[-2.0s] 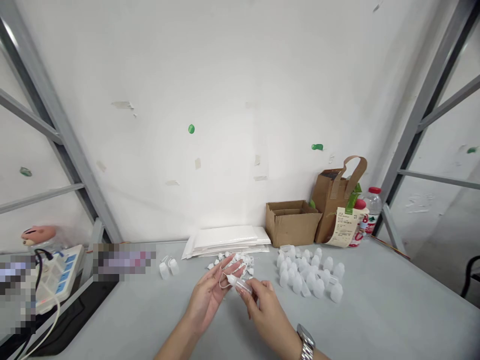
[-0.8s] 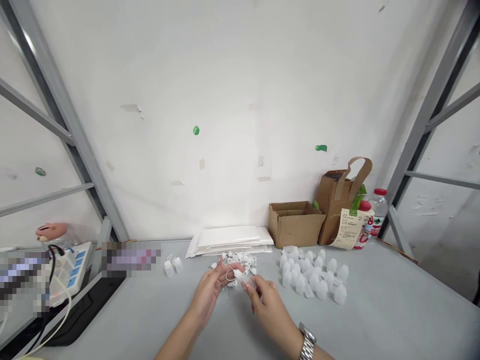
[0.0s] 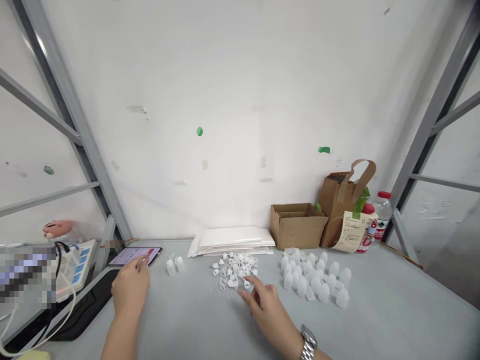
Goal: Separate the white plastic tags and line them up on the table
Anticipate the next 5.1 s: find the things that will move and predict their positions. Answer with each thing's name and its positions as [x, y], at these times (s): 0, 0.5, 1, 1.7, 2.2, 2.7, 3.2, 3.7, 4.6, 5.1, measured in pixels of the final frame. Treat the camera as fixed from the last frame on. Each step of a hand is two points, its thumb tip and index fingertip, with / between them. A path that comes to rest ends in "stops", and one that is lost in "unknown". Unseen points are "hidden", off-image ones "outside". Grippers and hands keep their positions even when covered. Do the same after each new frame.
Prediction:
small translucent plastic bottle: [288, 282] [288, 282] [288, 282] [288, 282] [283, 285] [262, 287] [248, 288] [242, 288] stops
white plastic cap with loop tag: hidden hidden hidden hidden [227, 284] [225, 283] [226, 277] [235, 276] stops
right hand: [243, 290]/[243, 279] [243, 290]/[242, 281] [245, 286]/[243, 279] [294, 272]/[292, 275] [285, 275]/[284, 281] [267, 293]/[259, 287] [249, 294]/[245, 286] [242, 292]/[243, 297] [245, 293]/[244, 289] [247, 292]/[245, 287]

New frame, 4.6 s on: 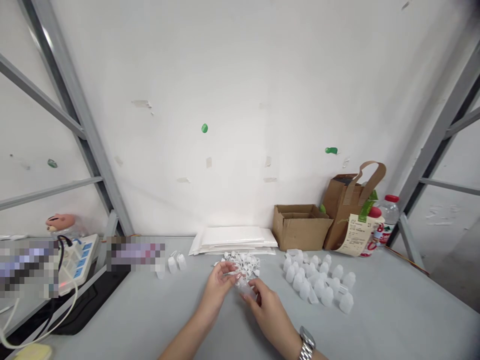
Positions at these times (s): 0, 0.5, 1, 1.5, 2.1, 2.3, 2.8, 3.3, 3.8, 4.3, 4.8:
left hand: [239, 273]/[233, 266] [239, 271]/[239, 271] [241, 273]/[247, 273] [242, 274]/[247, 268] [242, 275]/[250, 270] [242, 274]/[250, 272] [243, 274]/[249, 268] stops
right hand: [247, 294]/[245, 290] [249, 292]/[247, 287] [247, 290]/[247, 285] [246, 289]/[251, 292] [250, 288]/[249, 288] [251, 288]/[248, 289] [251, 287]/[248, 279] [251, 287]/[252, 281] [249, 288]/[249, 285] [251, 287]/[248, 284] [253, 290]/[249, 295]

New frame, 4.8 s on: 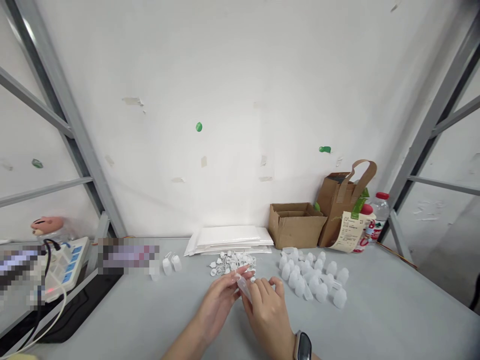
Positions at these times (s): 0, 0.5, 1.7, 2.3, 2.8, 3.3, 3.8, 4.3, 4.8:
right hand: [249, 289]/[245, 294] [248, 289]/[244, 291] [236, 293]/[237, 294] [241, 287]/[241, 287] [237, 290]/[236, 290] [238, 295]/[240, 294] [243, 294]/[240, 291] [244, 294]/[243, 295] [238, 299]/[239, 296]

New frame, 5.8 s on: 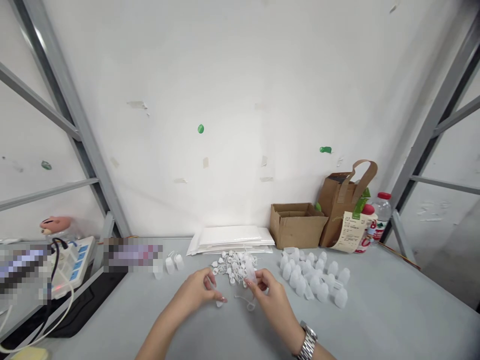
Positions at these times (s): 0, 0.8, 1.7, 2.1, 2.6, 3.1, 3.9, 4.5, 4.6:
small translucent plastic bottle: [251, 273] [242, 285] [243, 287] [243, 282] [241, 282] [239, 282] [244, 281] [249, 279] [249, 279]
white plastic cap with loop tag: [219, 302] [232, 272] [234, 277] [233, 273] [232, 274] [231, 275] [235, 274] [241, 275] [242, 275]
left hand: [225, 298]/[215, 286] [234, 270]/[235, 267] [238, 275]/[236, 268] [236, 271]/[234, 265] [233, 269]/[231, 264] [235, 271]/[231, 265] [237, 283]/[237, 263] [239, 281]/[239, 291] [240, 284]/[239, 294]
right hand: [248, 280]/[250, 282] [243, 293]/[247, 293] [242, 290]/[247, 299] [243, 282]/[244, 285] [241, 286]/[245, 289] [241, 286]/[242, 294] [251, 274]/[246, 298] [253, 273]/[250, 290] [254, 272]/[252, 289]

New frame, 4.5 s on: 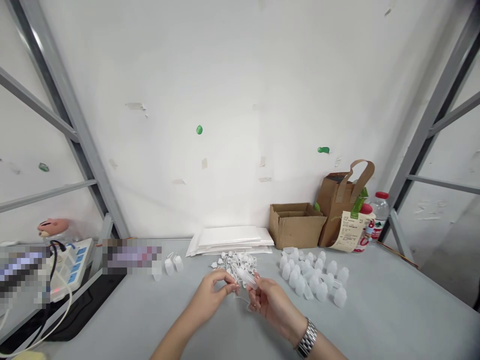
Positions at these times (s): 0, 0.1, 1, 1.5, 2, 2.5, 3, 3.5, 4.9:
small translucent plastic bottle: [248, 280] [248, 280] [241, 282] [241, 283] [241, 283] [241, 286] [241, 283] [245, 278] [150, 305]
white plastic cap with loop tag: [241, 276] [241, 276] [231, 278] [232, 280] [234, 281] [234, 282] [234, 280] [238, 274] [145, 297]
left hand: [239, 282]/[238, 292] [240, 285]/[239, 295] [224, 265]/[227, 257] [227, 265]/[230, 260] [228, 267]/[232, 261] [229, 268]/[234, 263] [228, 266]/[232, 260] [225, 262]/[233, 261] [155, 293]/[152, 294]
right hand: [252, 274]/[250, 291] [254, 273]/[252, 290] [250, 276]/[250, 295] [250, 278]/[249, 298] [248, 282]/[247, 298] [249, 283]/[248, 298] [249, 283]/[245, 297] [252, 278]/[248, 293] [247, 282]/[239, 287]

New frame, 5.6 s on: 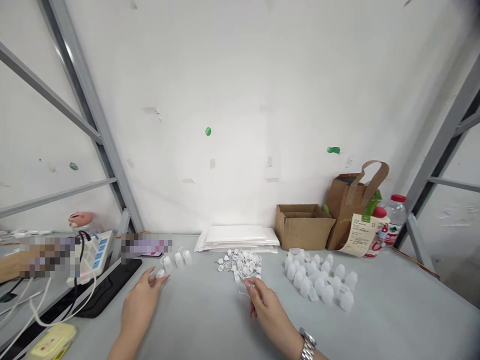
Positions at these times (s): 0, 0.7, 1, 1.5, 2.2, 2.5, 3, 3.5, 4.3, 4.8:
small translucent plastic bottle: [288, 264] [288, 264] [288, 264] [288, 264] [290, 265] [288, 265] [267, 279] [249, 288] [253, 280] [251, 281]
white plastic ring tag: [253, 303] [253, 303] [253, 303] [253, 303] [253, 303] [251, 298] [234, 266] [241, 271] stops
left hand: [163, 273]/[156, 269] [165, 274]/[157, 272] [167, 271]/[150, 265] [229, 256]/[228, 253] [256, 307]/[255, 292] [253, 299]/[256, 299] [237, 264]/[238, 263] [242, 267]/[243, 268] [244, 272]/[244, 261] [247, 274]/[251, 267]
right hand: [248, 283]/[241, 286] [247, 284]/[239, 288] [246, 284]/[239, 288] [288, 261]/[289, 260] [295, 264]/[296, 267] [293, 263]/[292, 269] [268, 279]/[264, 280] [243, 298]/[246, 299] [250, 284]/[253, 288] [249, 286]/[249, 282]

